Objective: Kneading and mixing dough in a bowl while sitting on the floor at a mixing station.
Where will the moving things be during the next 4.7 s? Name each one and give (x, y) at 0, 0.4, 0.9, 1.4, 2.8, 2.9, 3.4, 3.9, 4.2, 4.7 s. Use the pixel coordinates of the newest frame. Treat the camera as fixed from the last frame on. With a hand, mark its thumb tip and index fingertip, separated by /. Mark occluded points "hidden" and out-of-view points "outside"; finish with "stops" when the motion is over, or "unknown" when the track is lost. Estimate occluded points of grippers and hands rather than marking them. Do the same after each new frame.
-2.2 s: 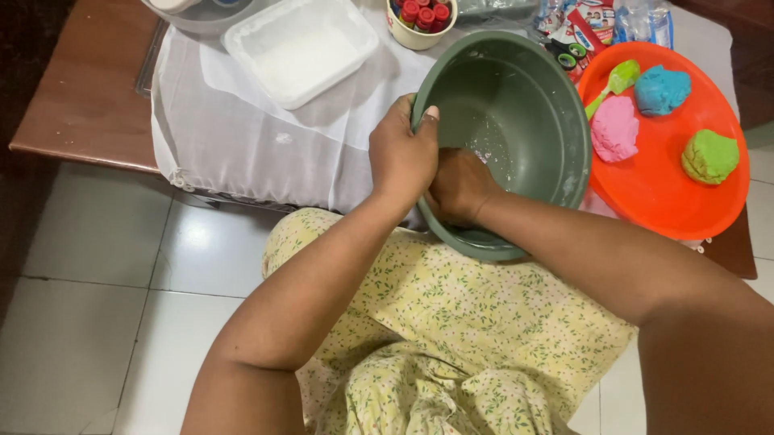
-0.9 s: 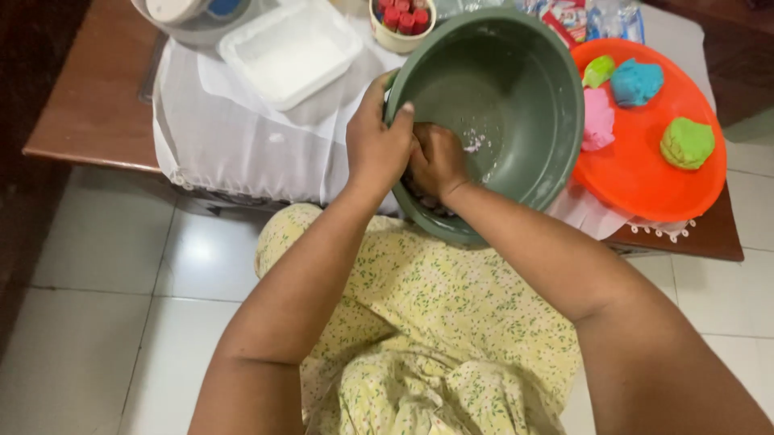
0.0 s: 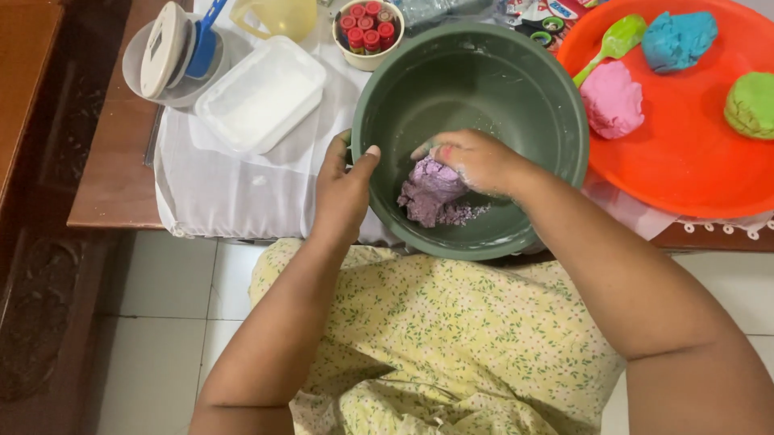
green plastic basin: (470, 140) (457, 149) (460, 151) (459, 157) (464, 156) (467, 161) (451, 152) (458, 150) (464, 140) (463, 152)
purple dough: (433, 190) (422, 196) (421, 200) hidden (407, 225) (408, 229) (424, 218) (432, 222) (424, 178) (433, 184)
left hand: (372, 153)/(361, 129) (353, 131)/(346, 112) (363, 141)/(361, 128) (372, 142)/(390, 130) (390, 129)/(396, 111) (386, 131)/(393, 113) (367, 119)/(378, 105) (375, 118)/(382, 111) (384, 149)/(377, 137) (376, 121)/(384, 127)
right hand: (434, 152)/(417, 158) (433, 164)/(411, 167) (424, 178)/(411, 161) (401, 177)/(415, 183) (390, 156)/(398, 161) (393, 155)/(400, 161) (433, 194)/(428, 175) (407, 185)/(431, 189) (409, 129)/(421, 137) (406, 164)/(397, 160)

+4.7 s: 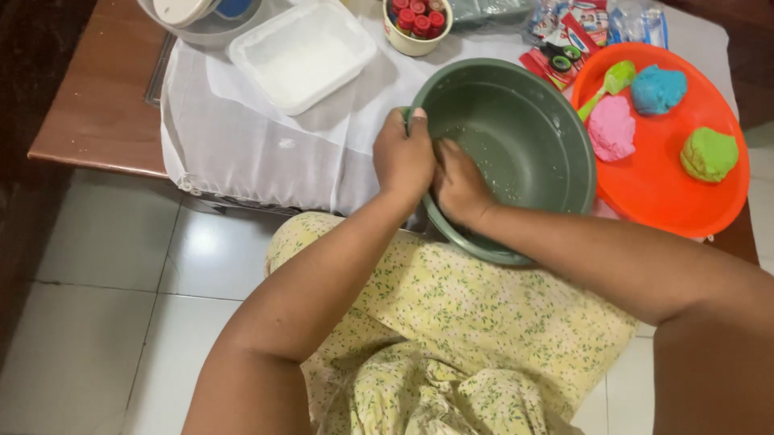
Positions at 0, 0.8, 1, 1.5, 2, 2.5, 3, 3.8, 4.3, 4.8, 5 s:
green plastic basin: (502, 161) (500, 160) (492, 155) (498, 155) (475, 171) (496, 151) (495, 153) (502, 159) (503, 147) (510, 159) (508, 159)
purple dough: (461, 188) (473, 200) (469, 204) (461, 214) (493, 171) (493, 171) (493, 171) (454, 169) (455, 182) (455, 195) (465, 190)
left hand: (421, 114)/(422, 121) (412, 116)/(416, 120) (410, 106)/(413, 120) (413, 110)/(416, 117) (400, 140)/(386, 115) (424, 123)/(392, 118) (427, 133)/(399, 115) (414, 99)/(417, 106) (422, 90)/(425, 103) (425, 103)/(425, 114) (423, 105)/(425, 115)
right hand: (433, 163)/(421, 158) (467, 161)/(462, 155) (424, 202)/(443, 206) (416, 170)/(435, 173) (517, 138)/(518, 162) (547, 105)/(526, 122) (524, 133)/(527, 107) (439, 128)/(440, 129) (428, 156)/(422, 153) (431, 138)/(432, 145) (449, 129)/(458, 146)

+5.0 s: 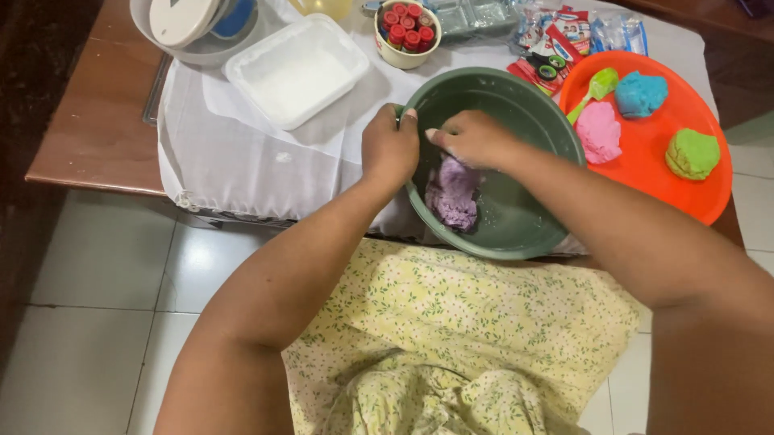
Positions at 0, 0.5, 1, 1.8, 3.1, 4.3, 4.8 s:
green plastic basin: (493, 163) (493, 163) (491, 164) (478, 154) (485, 148) (496, 153) (496, 153)
purple dough: (453, 193) (448, 198) (444, 202) (445, 214) (461, 212) (442, 197) (442, 197)
left hand: (410, 115)/(412, 125) (418, 112)/(419, 123) (409, 122)/(406, 117) (403, 115)/(402, 116) (405, 105)/(407, 105) (465, 142)/(467, 121) (466, 127)/(462, 116)
right hand: (437, 138)/(447, 154) (434, 200)/(431, 190) (433, 158)/(438, 166) (404, 178)/(413, 176) (413, 183)/(420, 185) (477, 164)/(467, 154) (526, 88)/(530, 63)

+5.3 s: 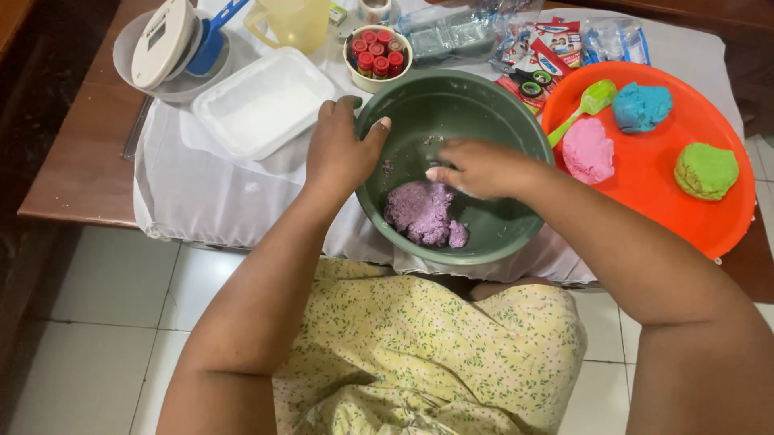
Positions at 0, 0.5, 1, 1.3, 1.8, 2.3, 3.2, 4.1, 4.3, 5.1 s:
purple dough: (423, 211) (434, 212) (427, 213) (427, 217) (426, 225) (428, 222) (433, 218) (436, 217) (417, 227) (433, 206)
left hand: (382, 122)/(357, 106) (383, 113)/(377, 120) (378, 113)/(372, 119) (379, 116)/(372, 116) (383, 126)/(376, 131) (377, 121)/(372, 129) (378, 128)/(370, 128) (380, 133)/(377, 110) (378, 128)/(377, 107) (376, 134)/(372, 120)
right hand: (428, 172)/(446, 167) (423, 172)/(445, 183) (420, 189)/(402, 174) (393, 202)/(396, 198) (391, 170)/(393, 184) (406, 226)/(415, 224) (411, 181)/(418, 193) (420, 186)/(422, 178) (406, 227)/(421, 220) (415, 167)/(420, 170)

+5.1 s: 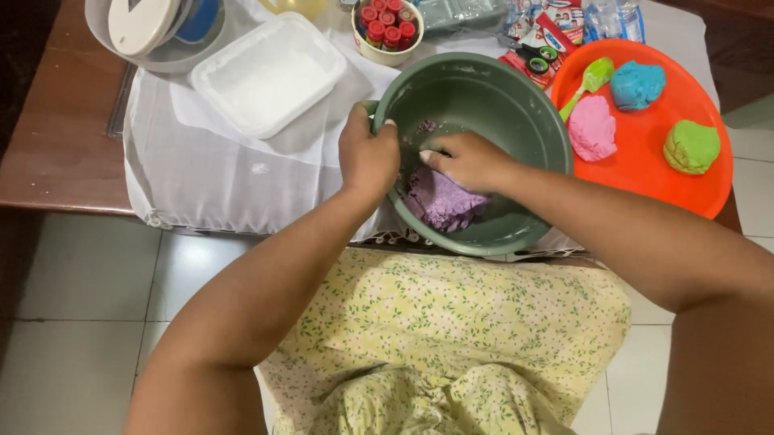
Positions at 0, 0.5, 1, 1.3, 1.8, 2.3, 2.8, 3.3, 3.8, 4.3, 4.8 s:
green plastic basin: (473, 153) (483, 163) (483, 162) (479, 155) (483, 154) (470, 141) (524, 103) (471, 118) (470, 124) (478, 122) (488, 122)
purple dough: (444, 198) (449, 203) (455, 209) (446, 224) (460, 221) (470, 157) (442, 157) (436, 175) (434, 180) (438, 172) (438, 182)
left hand: (390, 124)/(384, 108) (409, 130)/(407, 120) (402, 129)/(397, 118) (399, 122)/(398, 112) (404, 123)/(400, 112) (394, 120)/(413, 79) (444, 98)/(438, 21) (391, 75)/(385, 51) (386, 85)/(388, 61) (391, 102)/(382, 65) (419, 88)/(422, 72)
right hand: (426, 159)/(429, 162) (409, 187)/(409, 194) (424, 154)/(432, 160) (431, 213)/(451, 220) (413, 198)/(427, 194) (468, 119)/(477, 131) (451, 120)/(456, 127) (436, 153)/(441, 143) (430, 169)/(431, 144) (435, 170)/(435, 128) (406, 154)/(396, 148)

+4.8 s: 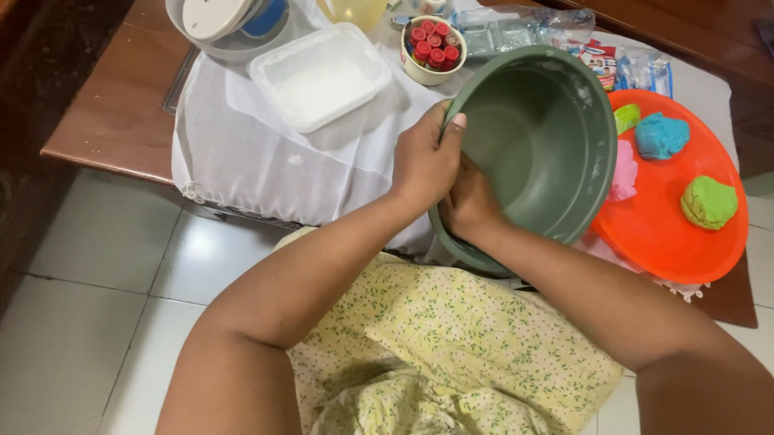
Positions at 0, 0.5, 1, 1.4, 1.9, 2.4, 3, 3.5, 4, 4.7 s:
green plastic basin: (524, 161) (521, 158) (509, 161) (520, 161) (522, 176) (508, 162) (510, 180) (508, 173) stops
purple dough: (463, 211) (462, 221) (461, 230) (460, 219) (460, 205) (460, 203) (461, 202) hidden hidden hidden
left hand: (460, 119)/(463, 104) (452, 120)/(451, 103) (433, 122)/(434, 106) (445, 131)/(447, 113) (442, 133)/(441, 113) (442, 126)/(438, 111) (438, 131)/(438, 115) (448, 130)/(440, 111) (441, 139)/(433, 110) (443, 130)/(444, 109)
right hand: (436, 180)/(426, 173) (441, 133)/(450, 165) (453, 213)/(460, 210) (439, 197)/(442, 189) (461, 174)/(469, 175) (431, 171)/(427, 167) (460, 142)/(459, 158) (431, 219)/(440, 212) (433, 171)/(452, 181) (433, 175)/(436, 166)

